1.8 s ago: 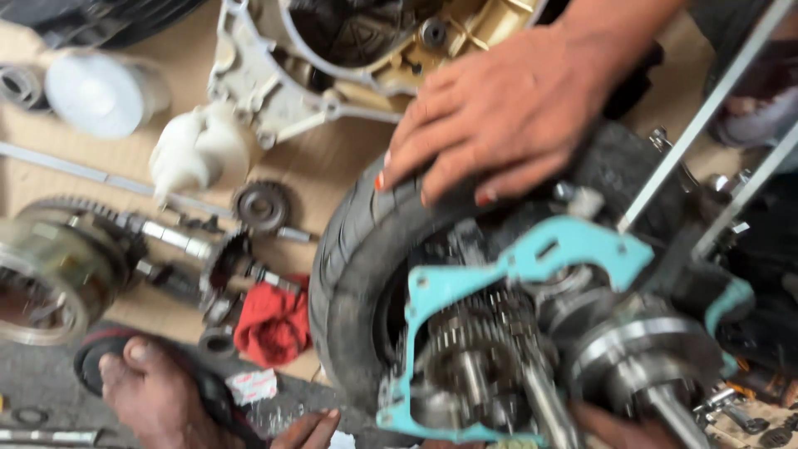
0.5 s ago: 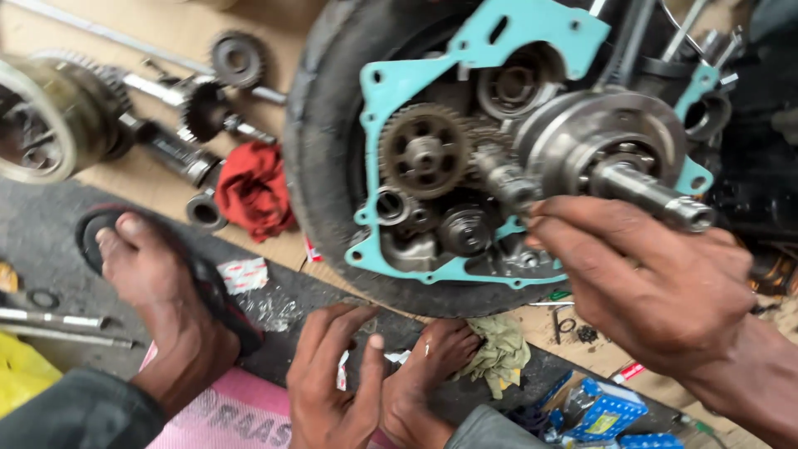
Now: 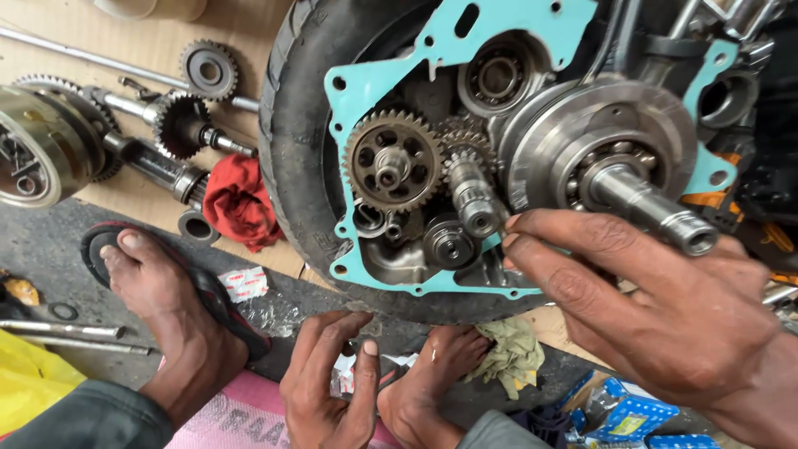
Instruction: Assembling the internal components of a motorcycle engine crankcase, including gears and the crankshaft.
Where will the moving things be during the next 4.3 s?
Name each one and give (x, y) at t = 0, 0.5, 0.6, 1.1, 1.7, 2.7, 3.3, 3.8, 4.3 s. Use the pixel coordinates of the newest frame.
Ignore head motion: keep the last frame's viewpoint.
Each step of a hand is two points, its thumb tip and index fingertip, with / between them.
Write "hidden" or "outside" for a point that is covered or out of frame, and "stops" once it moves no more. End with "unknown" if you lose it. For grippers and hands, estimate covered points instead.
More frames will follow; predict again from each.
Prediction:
thin steel shift fork rod: hidden (523, 216) (535, 209) (567, 207) (560, 241) (551, 239) (481, 221) hidden hidden
left hand: (367, 342)/(363, 315) (358, 351)/(350, 317) (359, 352)/(352, 318) (359, 354)/(350, 319) (356, 339)/(352, 311) (355, 330)/(351, 305) (363, 333)/(357, 306) (446, 287)/(401, 253) (461, 254)/(425, 206)
right hand: (559, 278)/(517, 238) (580, 268)/(550, 242) (590, 251)/(566, 238) (624, 270)/(606, 238) (617, 288)/(606, 275) (625, 311)/(594, 284) (552, 250)/(505, 231) (528, 260)/(479, 252) (558, 239)/(497, 216)

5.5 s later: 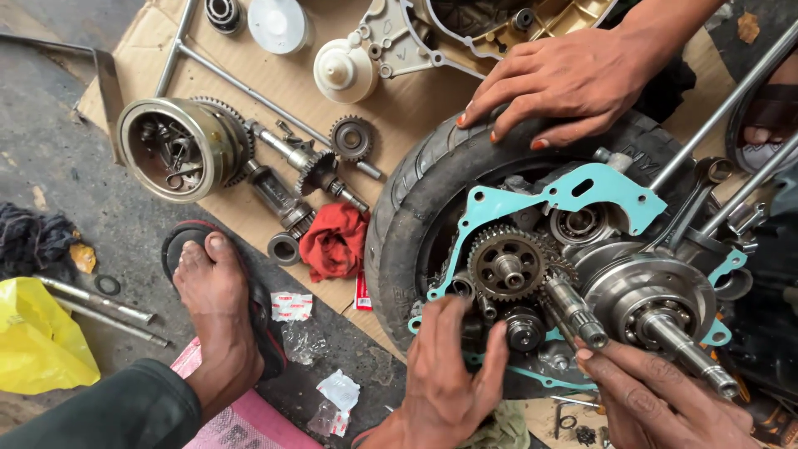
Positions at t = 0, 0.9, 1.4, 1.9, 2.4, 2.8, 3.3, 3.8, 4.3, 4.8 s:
thin steel shift fork rod: (564, 328) (552, 301) (542, 301) hidden hidden hidden hidden hidden hidden hidden
left hand: (500, 330)/(471, 302) (469, 292)/(460, 269) (479, 297)/(474, 259) (493, 280)/(517, 282) (505, 287)/(520, 256) (504, 287)/(524, 261) (493, 284)/(507, 260) (485, 271)/(535, 307) (492, 277)/(509, 272) (485, 262)/(525, 282)
right hand: (608, 389)/(591, 355) (579, 325)/(575, 310) (563, 331)/(558, 306) (489, 315)/(495, 288) (512, 319)/(508, 289) (504, 312)/(509, 284) (498, 309)/(514, 280) (492, 335)/(497, 299) (500, 330)/(501, 282) (507, 319)/(500, 290)

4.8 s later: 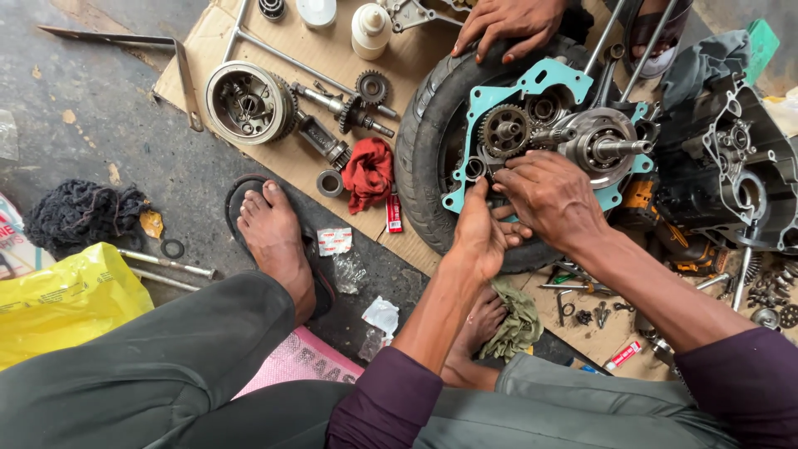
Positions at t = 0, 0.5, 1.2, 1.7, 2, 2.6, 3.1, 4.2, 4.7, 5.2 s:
small steel gear shift fork: hidden hidden hidden hidden hidden hidden hidden hidden (502, 205) (496, 235)
left hand: (481, 178)/(508, 188) (483, 181)/(503, 187) (478, 177)/(511, 185) (476, 181)/(507, 189) (489, 196)/(499, 178) (478, 180)/(503, 185) (480, 184)/(502, 188) (489, 189)/(508, 196) (493, 192)/(503, 192) (472, 228)/(494, 228)
right hand: (509, 190)/(501, 171) (505, 193)/(502, 174) (511, 190)/(507, 173) (508, 191)/(504, 172) (513, 189)/(508, 171) (522, 203)/(512, 184) (529, 218)/(525, 201) (525, 216)/(532, 208) (524, 218)/(522, 200) (533, 223)/(527, 203)

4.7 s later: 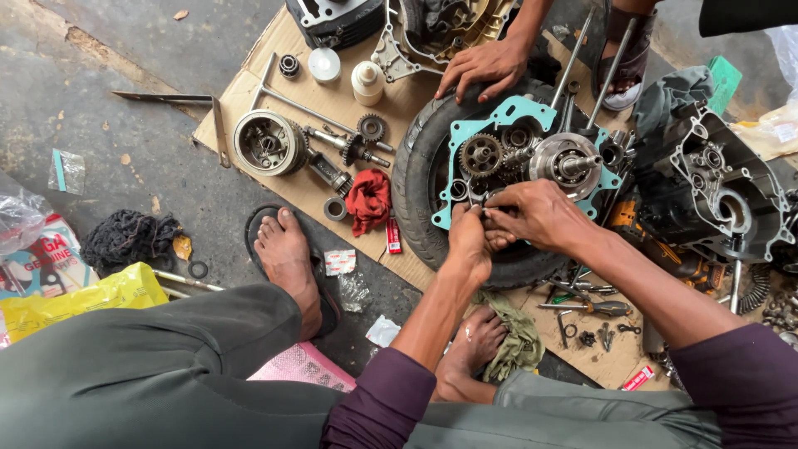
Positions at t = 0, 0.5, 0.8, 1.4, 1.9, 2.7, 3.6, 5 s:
small steel gear shift fork: (478, 210) (458, 223) (438, 302) (440, 285) (448, 271) (449, 261) (448, 260) (442, 277)
left hand: (476, 206)/(485, 206) (450, 227)/(468, 226) (425, 302)/(438, 303) (430, 289)/(449, 291) (437, 274)/(456, 281) (439, 263)/(457, 270) (439, 263)/(455, 269) (429, 277)/(445, 282)
right hand: (493, 216)/(491, 202) (492, 212)/(489, 199) (470, 203)/(477, 192) (462, 202)/(475, 197) (467, 211)/(477, 206) (471, 213)/(479, 207) (474, 213)/(485, 206) (516, 198)/(518, 190)

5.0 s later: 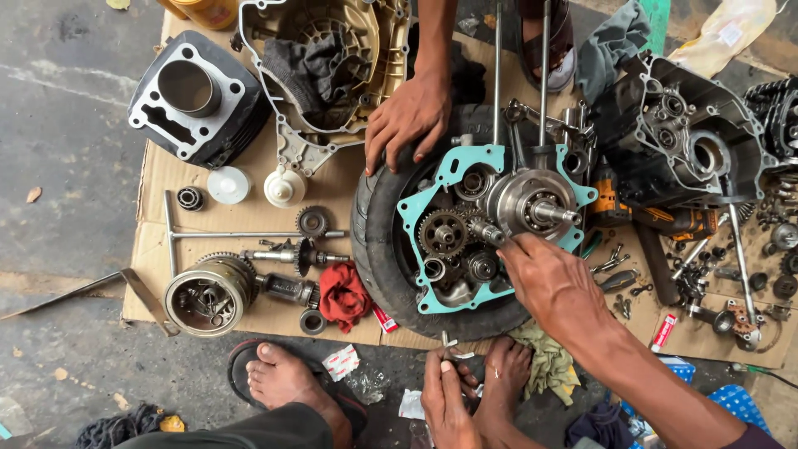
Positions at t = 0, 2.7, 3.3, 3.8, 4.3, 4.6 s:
thin steel shift fork rod: hidden hidden hidden (465, 382) (432, 328) (431, 314)
small steel gear shift fork: (455, 353) hidden hidden (487, 358) (442, 306) (438, 290)
dark cylindrical gear shift drum: (481, 266) hidden hidden (491, 252) (491, 237) (485, 238)

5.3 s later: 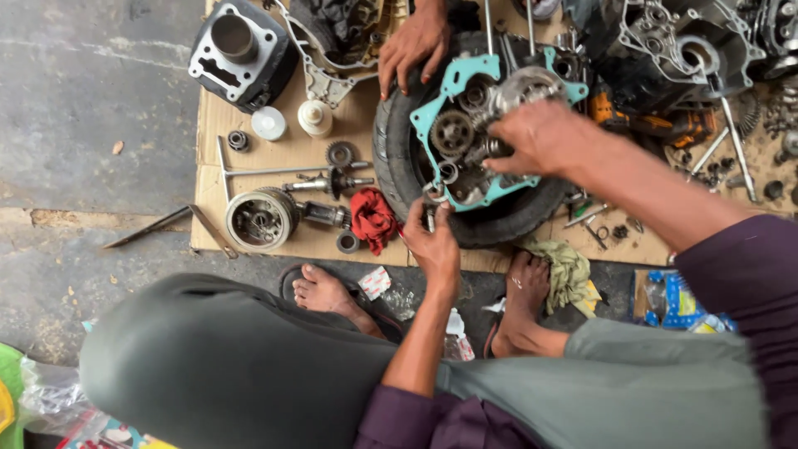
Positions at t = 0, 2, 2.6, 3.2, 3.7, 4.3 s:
thin steel shift fork rod: (431, 217) (512, 252) (580, 240) (600, 216) hidden hidden
small steel gear shift fork: (434, 195) (542, 231) (612, 226) (623, 228) (638, 206) hidden
dark cylindrical gear shift drum: (496, 147) (659, 254) (654, 234) (655, 223) (703, 257) hidden
left hand: (445, 203)/(437, 195) (530, 253)/(523, 239) (600, 247)/(587, 238) (593, 240)/(599, 228) (614, 252)/(642, 218) (423, 164)/(418, 166)
right hand: (493, 173)/(503, 146) (667, 267)/(657, 262) (649, 246)/(658, 246) (641, 233)/(670, 231) (681, 241)/(712, 244) (489, 173)/(484, 160)

